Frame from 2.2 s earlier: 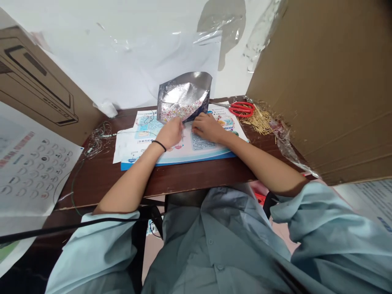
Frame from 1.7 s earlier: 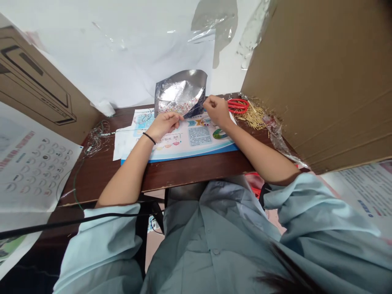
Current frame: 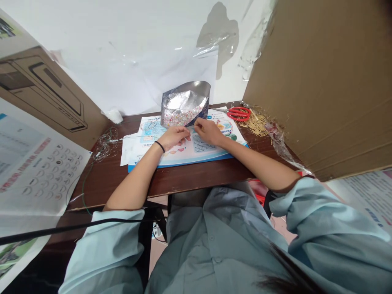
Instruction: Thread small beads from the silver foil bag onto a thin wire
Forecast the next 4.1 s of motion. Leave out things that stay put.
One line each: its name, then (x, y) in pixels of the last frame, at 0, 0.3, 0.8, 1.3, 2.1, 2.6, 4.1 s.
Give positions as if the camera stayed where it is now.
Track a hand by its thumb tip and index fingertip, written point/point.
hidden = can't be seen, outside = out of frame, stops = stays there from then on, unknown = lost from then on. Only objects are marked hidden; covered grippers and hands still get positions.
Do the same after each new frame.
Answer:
left hand: (192, 134)/(189, 137) (193, 132)/(190, 138) (194, 136)/(191, 142) (188, 130)/(189, 135) (175, 114)/(176, 116) (190, 134)/(190, 131) (189, 131)/(188, 129)
right hand: (196, 128)/(197, 130) (196, 128)/(196, 130) (190, 134)/(190, 135) (192, 133)/(192, 135) (191, 128)/(192, 131) (196, 128)/(195, 131) (192, 130)/(193, 134)

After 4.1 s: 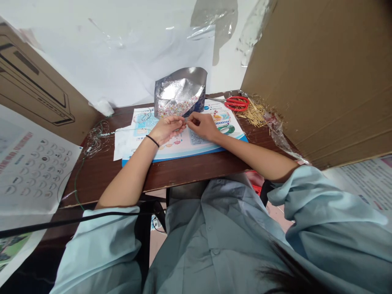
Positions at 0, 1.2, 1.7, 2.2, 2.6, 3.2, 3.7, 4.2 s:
left hand: (185, 123)/(184, 121) (182, 117)/(185, 123) (183, 117)/(185, 124) (185, 116)/(185, 121) (185, 117)/(184, 121) (188, 114)/(185, 120) (187, 117)/(184, 121) (188, 117)/(183, 120)

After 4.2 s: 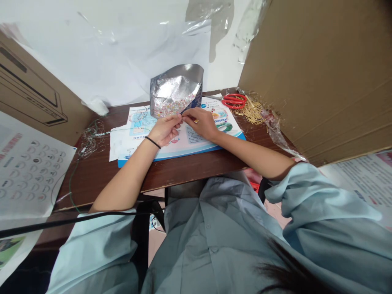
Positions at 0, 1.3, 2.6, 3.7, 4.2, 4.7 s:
thin beading wire: (138, 128) (153, 117) (150, 109) (135, 129) stops
left hand: (184, 116)/(180, 119) (157, 106)/(155, 108) (112, 93)/(124, 94) (171, 117)/(171, 121) (168, 122)/(171, 124) (166, 120)/(167, 122)
right hand: (184, 118)/(182, 118) (196, 95)/(194, 99) (203, 110)/(203, 111) (185, 123)/(187, 125) (186, 125)/(186, 128) (185, 126)/(185, 128)

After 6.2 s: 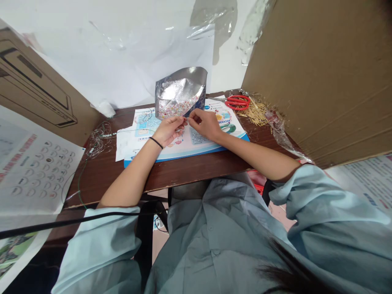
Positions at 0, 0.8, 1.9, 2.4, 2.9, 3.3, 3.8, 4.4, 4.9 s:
thin beading wire: (143, 130) (143, 129) (149, 118) (150, 114) (150, 112) (142, 129) (143, 130) (136, 130) (137, 129)
left hand: (185, 118)/(185, 121) (187, 118)/(185, 121) (143, 103)/(144, 106) (110, 113)/(116, 114) unknown
right hand: (189, 119)/(190, 121) (188, 120)/(189, 122) (193, 109)/(195, 114) (203, 104)/(203, 107) (211, 107)/(213, 108) (192, 112)/(194, 116) (187, 126)/(188, 125) stops

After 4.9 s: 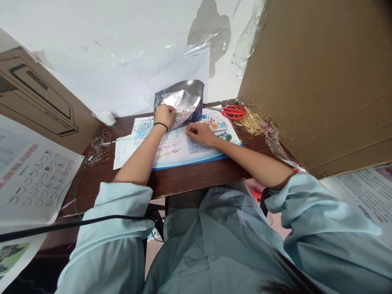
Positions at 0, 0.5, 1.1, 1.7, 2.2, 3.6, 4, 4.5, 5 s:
left hand: (176, 113)/(177, 114) (186, 128)/(185, 124) (187, 128)/(185, 126) (186, 126)/(185, 127) (188, 128)/(186, 128) (188, 124)/(186, 128) (187, 124)/(185, 127) (186, 125)/(187, 127) (176, 124)/(179, 126)
right hand: (187, 133)/(188, 135) (189, 127)/(190, 130) (190, 126)/(192, 130) (189, 128)/(191, 132) (189, 128)/(191, 132) (185, 130)/(185, 126) (186, 129)/(188, 130) (186, 122)/(187, 129) (187, 126)/(189, 130)

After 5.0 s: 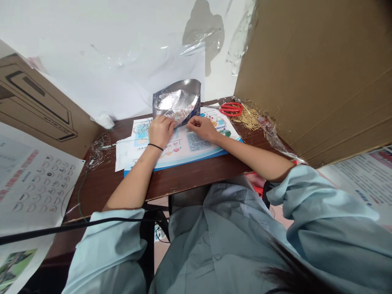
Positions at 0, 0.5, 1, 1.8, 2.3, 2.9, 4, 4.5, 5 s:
left hand: (176, 123)/(178, 125) (172, 128)/(174, 132) (169, 126)/(172, 129) (170, 120)/(171, 123) (182, 126)/(181, 125) stops

